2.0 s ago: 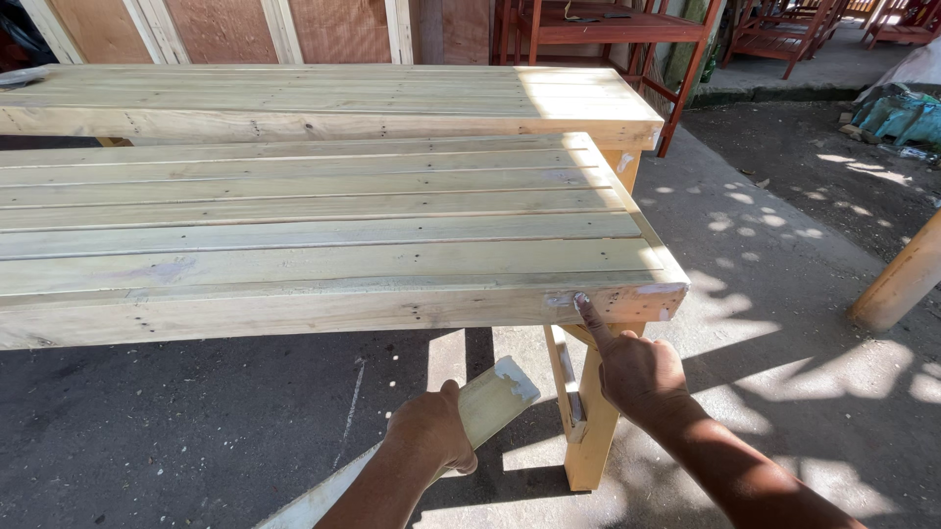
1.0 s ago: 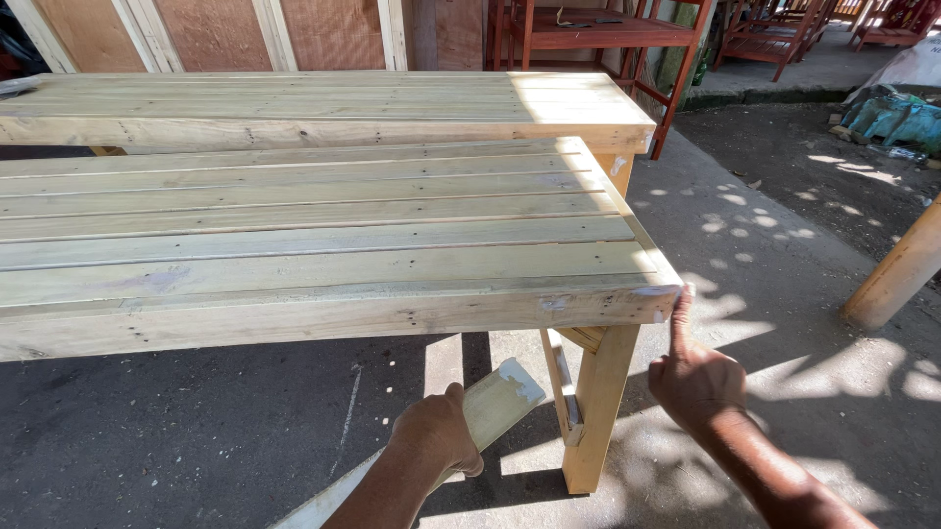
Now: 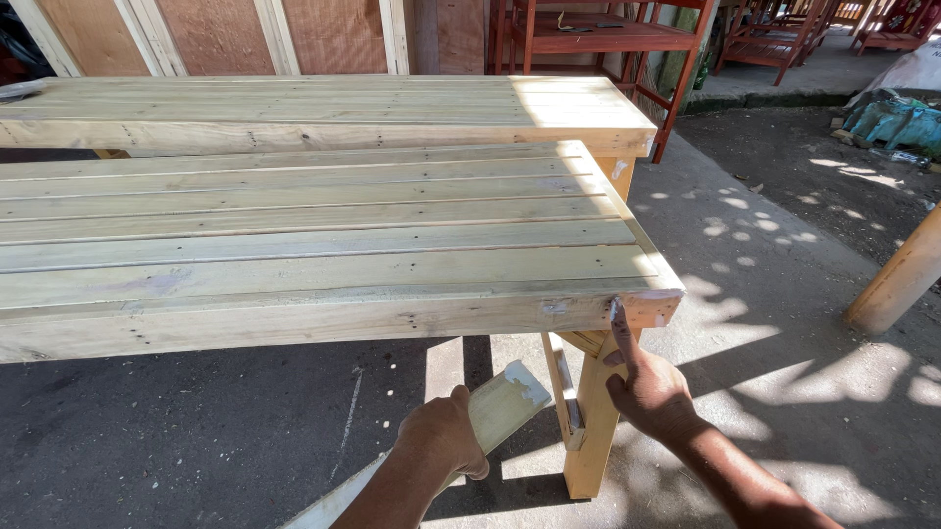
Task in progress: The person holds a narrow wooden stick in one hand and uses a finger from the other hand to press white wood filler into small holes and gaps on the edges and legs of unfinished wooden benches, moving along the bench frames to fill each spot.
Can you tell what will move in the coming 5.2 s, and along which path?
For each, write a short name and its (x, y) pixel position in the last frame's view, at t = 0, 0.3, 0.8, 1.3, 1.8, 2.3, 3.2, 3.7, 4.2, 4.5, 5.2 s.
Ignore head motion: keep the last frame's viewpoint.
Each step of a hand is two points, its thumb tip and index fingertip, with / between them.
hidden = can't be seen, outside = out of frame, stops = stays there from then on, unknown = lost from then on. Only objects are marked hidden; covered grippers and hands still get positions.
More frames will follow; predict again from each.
narrow pale wooden stick: (493, 413) (485, 416) (484, 413) (482, 408) (499, 410) (509, 421) (499, 415) (491, 414) (490, 415) (490, 410) (469, 410)
left hand: (477, 482)/(453, 404) (470, 487)/(446, 410) (471, 483)/(446, 413) (471, 479)/(444, 409) (484, 480)/(461, 402) (487, 492)/(474, 416) (478, 487)/(460, 405) (469, 488)/(450, 407) (473, 488)/(451, 407) (473, 484)/(451, 405) (450, 485)/(428, 405)
right hand: (620, 376)/(623, 300) (595, 372)/(632, 304) (570, 333)/(594, 341) (613, 367)/(626, 297) (609, 374)/(585, 336) (593, 388)/(555, 357) (613, 369)/(608, 309) (611, 369)/(606, 314) (613, 369)/(602, 305) (624, 369)/(621, 299) (548, 373)/(500, 356)

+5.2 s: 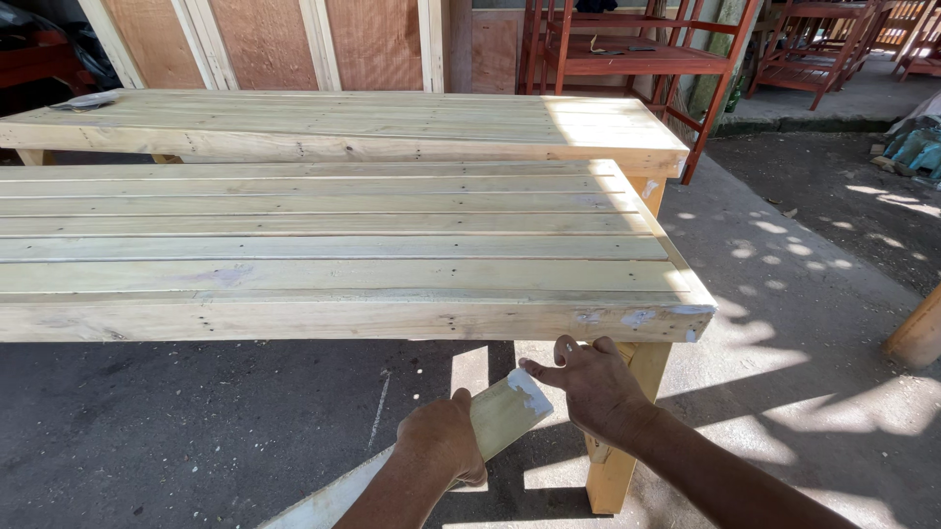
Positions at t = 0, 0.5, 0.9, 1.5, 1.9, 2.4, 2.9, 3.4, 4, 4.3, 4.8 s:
narrow pale wooden stick: (494, 417) (486, 418) (481, 422) (468, 420) (464, 424) (486, 442) (499, 440) (500, 453) (509, 452) (508, 449) (521, 455)
left hand: (473, 490)/(454, 410) (464, 491)/(444, 413) (459, 494)/(439, 413) (450, 492)/(432, 419) (442, 499)/(427, 421) (455, 511)/(449, 428) (474, 510)/(461, 430) (479, 525)/(462, 443) (496, 524)/(472, 448) (496, 523)/(470, 442) (507, 527)/(482, 451)
right hand: (573, 386)/(526, 366) (565, 376)/(532, 322) (547, 370)/(515, 313) (543, 363)/(514, 308) (556, 385)/(512, 358) (556, 391)/(500, 398) (616, 426)/(601, 417) (634, 462)/(595, 426) (646, 489)/(598, 442) (658, 502)/(604, 454) (636, 524)/(598, 458)

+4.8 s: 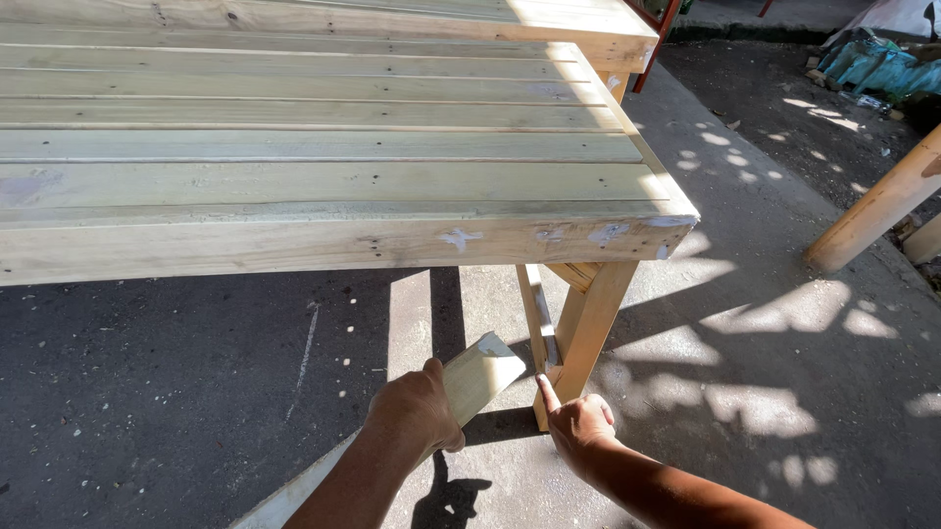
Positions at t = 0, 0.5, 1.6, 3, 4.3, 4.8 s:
narrow pale wooden stick: (468, 382) (466, 382) (453, 398) (456, 403) (444, 405) (449, 407)
left hand: (455, 454)/(426, 381) (452, 451)/(427, 377) (439, 460)/(421, 387) (446, 468)/(423, 397) (437, 475)/(410, 406) (441, 478)/(414, 405)
right hand: (578, 432)/(543, 375) (561, 416)/(549, 363) (517, 405)/(483, 370) (588, 403)/(543, 362) (566, 396)/(548, 346) (563, 393)/(548, 347)

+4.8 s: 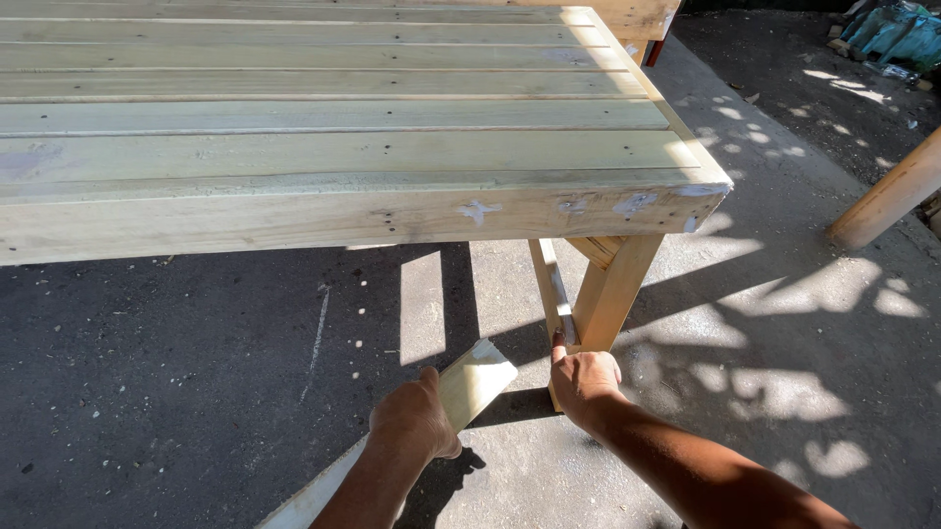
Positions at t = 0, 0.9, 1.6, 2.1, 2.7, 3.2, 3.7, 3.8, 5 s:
right hand: (575, 373)/(560, 328) (579, 393)/(557, 347) (607, 389)/(555, 357) (600, 392)/(551, 362) (604, 382)/(564, 343) (606, 379)/(559, 352) (596, 380)/(552, 355) (606, 373)/(559, 348) (573, 371)/(555, 335)

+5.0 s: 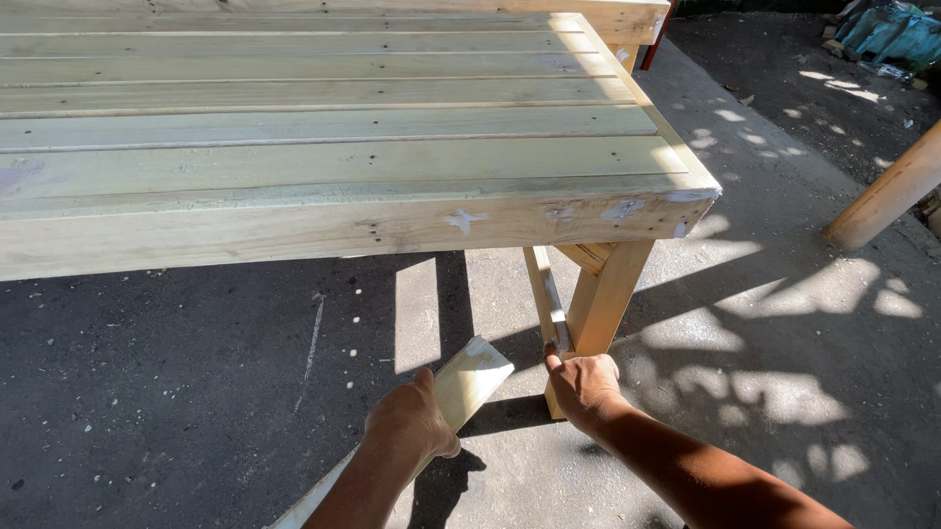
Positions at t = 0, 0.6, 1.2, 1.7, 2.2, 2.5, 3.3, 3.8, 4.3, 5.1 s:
narrow pale wooden stick: (457, 385) (459, 386) (466, 383) (459, 385) (465, 383) (465, 383) (448, 384) (416, 380) (367, 377) (299, 393)
left hand: (453, 455)/(423, 392) (453, 455)/(423, 390) (458, 453)/(430, 388) (453, 454)/(422, 390) (462, 452)/(430, 389) (461, 453)/(431, 390) (442, 450)/(411, 376) (406, 450)/(381, 376) (361, 446)/(327, 377) (288, 458)/(260, 396)
right hand: (572, 377)/(553, 341) (558, 362)/(562, 356) (583, 366)/(558, 332) (558, 361)/(568, 372) (566, 354)/(575, 359) (574, 383)/(555, 352) (556, 366)/(527, 332) (478, 362)/(453, 342) (435, 364)/(426, 349) (367, 369)/(351, 345)

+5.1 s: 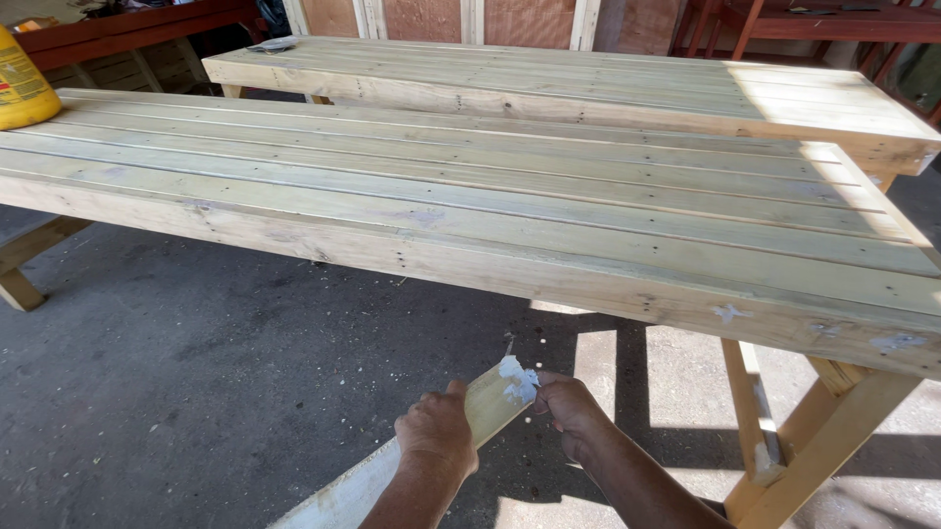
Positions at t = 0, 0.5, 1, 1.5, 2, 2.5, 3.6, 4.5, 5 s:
narrow pale wooden stick: (484, 407) (442, 406) (408, 419) (388, 430) (361, 414) (354, 386) (323, 385) (332, 382) (343, 374)
left hand: (465, 459)/(454, 399) (431, 467)/(412, 406) (390, 479)/(376, 425) (377, 496)/(359, 430) (367, 479)/(325, 420) (363, 447)/(320, 397) (334, 446)/(286, 400) (347, 435)/(299, 394) (345, 429)/(313, 396)
right hand: (536, 407)/(521, 382) (489, 396)/(473, 359) (468, 397)/(444, 361) (442, 393)/(405, 384) (404, 319)/(382, 271) (402, 301)/(377, 248) (354, 270)/(364, 261) (395, 407)/(374, 341) (390, 388)/(387, 335)

